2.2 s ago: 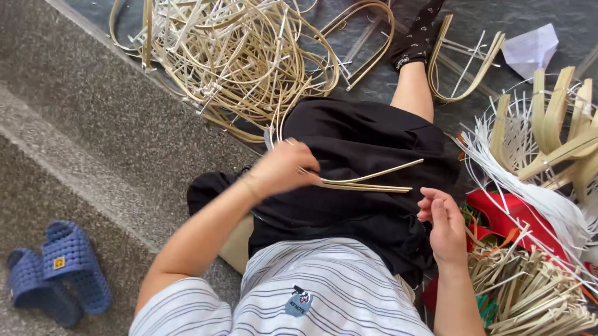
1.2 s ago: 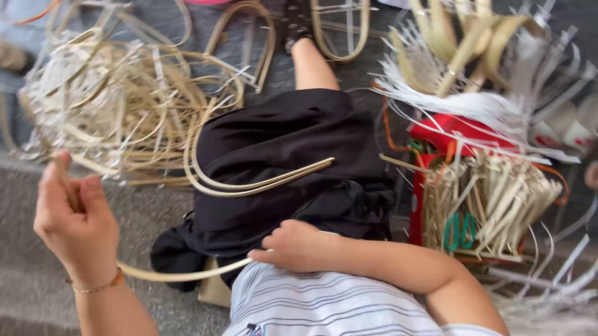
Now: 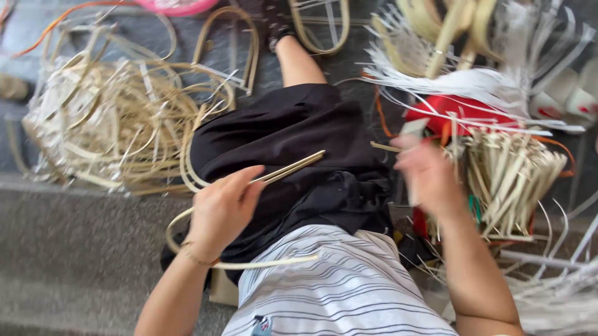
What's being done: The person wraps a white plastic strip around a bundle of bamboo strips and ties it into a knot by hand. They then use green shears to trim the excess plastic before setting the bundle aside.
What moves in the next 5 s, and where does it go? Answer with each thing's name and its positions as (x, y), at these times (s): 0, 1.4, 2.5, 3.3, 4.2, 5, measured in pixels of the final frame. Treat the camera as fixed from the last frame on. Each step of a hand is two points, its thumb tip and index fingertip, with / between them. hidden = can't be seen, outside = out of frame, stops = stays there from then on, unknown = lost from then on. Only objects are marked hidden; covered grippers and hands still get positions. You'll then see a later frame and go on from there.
long U-shaped bamboo strip: (169, 233) (162, 246) (135, 250) (170, 235) (182, 213) (177, 224)
short bamboo crosspiece: (412, 173) (309, 149) (285, 202) (284, 216) (283, 211) (286, 215)
left hand: (262, 186)/(259, 169) (284, 205)/(264, 203) (114, 160)/(124, 149) (275, 197)/(278, 189) (267, 192)/(267, 189) (275, 203)/(276, 198)
right hand: (410, 162)/(403, 155) (335, 115)/(325, 128) (277, 203)/(283, 206) (278, 210)/(280, 209) (453, 114)/(465, 112) (324, 141)/(321, 137)

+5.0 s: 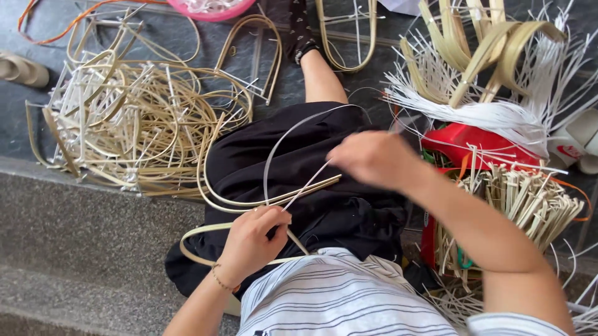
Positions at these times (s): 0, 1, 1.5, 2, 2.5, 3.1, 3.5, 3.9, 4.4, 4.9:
long U-shaped bamboo strip: (182, 243) (181, 249) (180, 250) (181, 251) (182, 250) (178, 253) (180, 254) (180, 259) (183, 256) (183, 267)
white plastic strip: (280, 142) (311, 131) (295, 143) (291, 145) (289, 140) (297, 145) (318, 145) (287, 137) (295, 153) (322, 146)
left hand: (284, 225)/(285, 221) (292, 206)/(294, 197) (293, 207)/(295, 198) (294, 209)/(297, 199) (296, 209)/(297, 204) (290, 208)/(293, 205) (301, 215)/(294, 213) (307, 228)/(296, 228) (290, 211)/(295, 204) (294, 232)/(294, 223)
right hand: (338, 164)/(335, 160) (319, 189)/(317, 185) (307, 212)/(305, 207) (306, 217)/(303, 213) (304, 199)/(302, 195) (303, 227)/(308, 224) (301, 214)/(307, 205) (283, 195)/(299, 194) (298, 224)/(291, 215) (294, 204)/(301, 203)

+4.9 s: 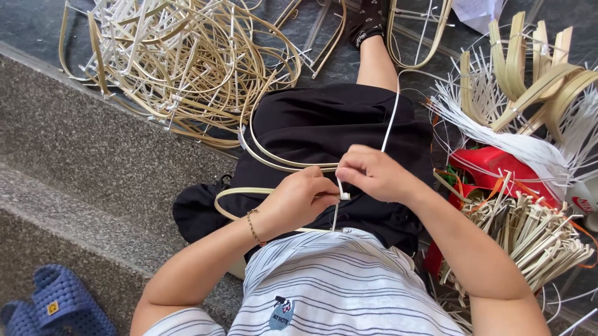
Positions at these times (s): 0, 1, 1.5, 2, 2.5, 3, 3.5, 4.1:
long U-shaped bamboo strip: (217, 202) (228, 208) (229, 206) (227, 204) (209, 197) (218, 196) stops
short bamboo crosspiece: (336, 213) (330, 210) (330, 201) (335, 206) (328, 196) (333, 202) (336, 208) (328, 192)
white plastic strip: (390, 126) (387, 135) (371, 131) (402, 194) (407, 145) (400, 148) (373, 128) (391, 184)
left hand: (335, 201)/(337, 193) (326, 193)/(328, 188) (331, 176)/(331, 175) (332, 178)/(335, 174) (330, 170)/(324, 163) (332, 178)/(320, 169) (334, 186)/(330, 181) (323, 171)/(323, 164)
right hand: (340, 175)/(345, 177) (330, 189)/(327, 186) (337, 199)/(330, 186) (423, 195)/(420, 208) (412, 187)/(398, 180) (347, 171)/(337, 161) (331, 160)/(335, 173) (325, 220)/(333, 215)

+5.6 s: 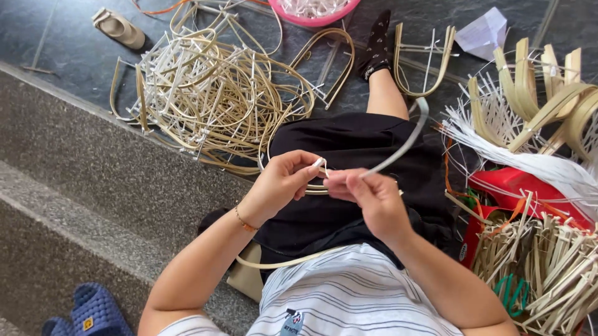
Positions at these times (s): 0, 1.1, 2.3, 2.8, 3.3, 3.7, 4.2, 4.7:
long U-shaped bamboo strip: (234, 247) (229, 220) (236, 235) (237, 236) (237, 237) (233, 239) (231, 239) (229, 237)
short bamboo crosspiece: (336, 177) (332, 152) (335, 201) (355, 202) (360, 214) (353, 207) (358, 232) (352, 228)
white plastic strip: (404, 149) (423, 188) (330, 211) (332, 229) (327, 234) (339, 234) (352, 194) (339, 181)
left hand: (317, 168)/(323, 166) (289, 159)/(279, 158) (313, 204)/(305, 197) (314, 205)/(308, 201) (321, 210)/(315, 206) (319, 210)/(314, 205) (321, 225)/(327, 218) (317, 216)/(312, 214)
right hand: (356, 170)/(336, 174) (536, 224)/(518, 224) (343, 222)/(336, 222) (348, 239)/(337, 239) (344, 258)/(336, 259) (359, 245)/(343, 248) (351, 185)/(343, 175) (342, 191)/(339, 203)

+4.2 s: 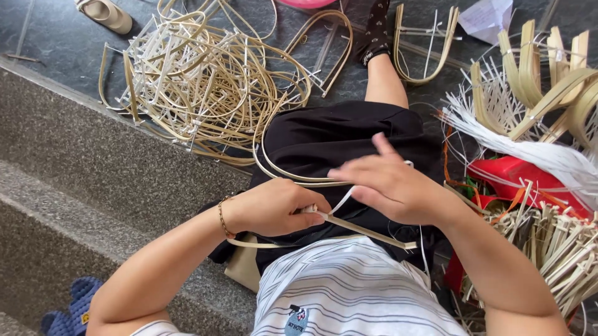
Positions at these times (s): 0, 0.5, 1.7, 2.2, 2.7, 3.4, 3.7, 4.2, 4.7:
long U-shaped bamboo strip: (230, 238) (227, 236) hidden (232, 229) (232, 227) (239, 226) stops
short bamboo crosspiece: (360, 230) (353, 225) (363, 258) (357, 225) (345, 214) (356, 217) (336, 204) (341, 206) (347, 211)
white plastic strip: (353, 190) (340, 177) (371, 225) (336, 180) (349, 175) (330, 232) (346, 218) (344, 223) (331, 226)
left hand: (321, 223)/(327, 215) (317, 214)/(312, 211) (319, 236)/(313, 229) (319, 222)/(313, 214) (319, 210)/(311, 207) (319, 213)/(315, 211) (313, 202)/(307, 201) (316, 207)/(308, 207) (322, 212)/(314, 212)
right hand: (352, 182)/(344, 171) (343, 187)/(340, 198) (335, 205)/(326, 208) (338, 192)/(333, 199) (351, 180)/(348, 192) (340, 245)/(326, 244) (352, 217)/(346, 220) (360, 227)/(350, 231) (344, 245)/(336, 244)

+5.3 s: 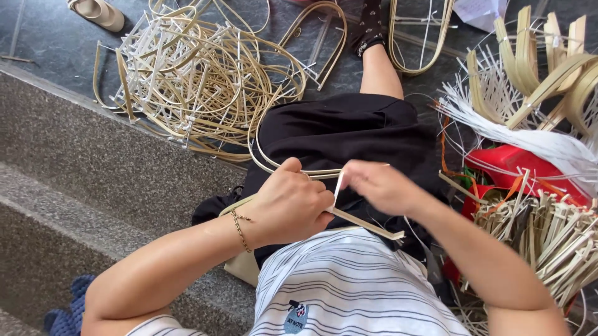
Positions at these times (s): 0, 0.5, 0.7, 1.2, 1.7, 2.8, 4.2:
short bamboo crosspiece: (341, 215) (335, 204) (337, 211) (335, 217) (330, 209) (324, 210) (307, 197)
white plastic strip: (341, 175) (348, 182) (331, 218) (338, 186) (348, 181) (337, 192) (332, 220)
left hand: (325, 213)/(315, 212) (318, 201)/(306, 205) (322, 209)/(311, 213) (326, 217)/(316, 217) (324, 212)/(314, 208) (327, 216)/(318, 217) (327, 209)/(317, 208)
right hand: (344, 190)/(339, 194) (353, 191)/(346, 196) (338, 233)/(332, 237) (345, 194)/(341, 200) (350, 193)/(350, 200) (341, 204)/(339, 208) (348, 235)/(338, 238)

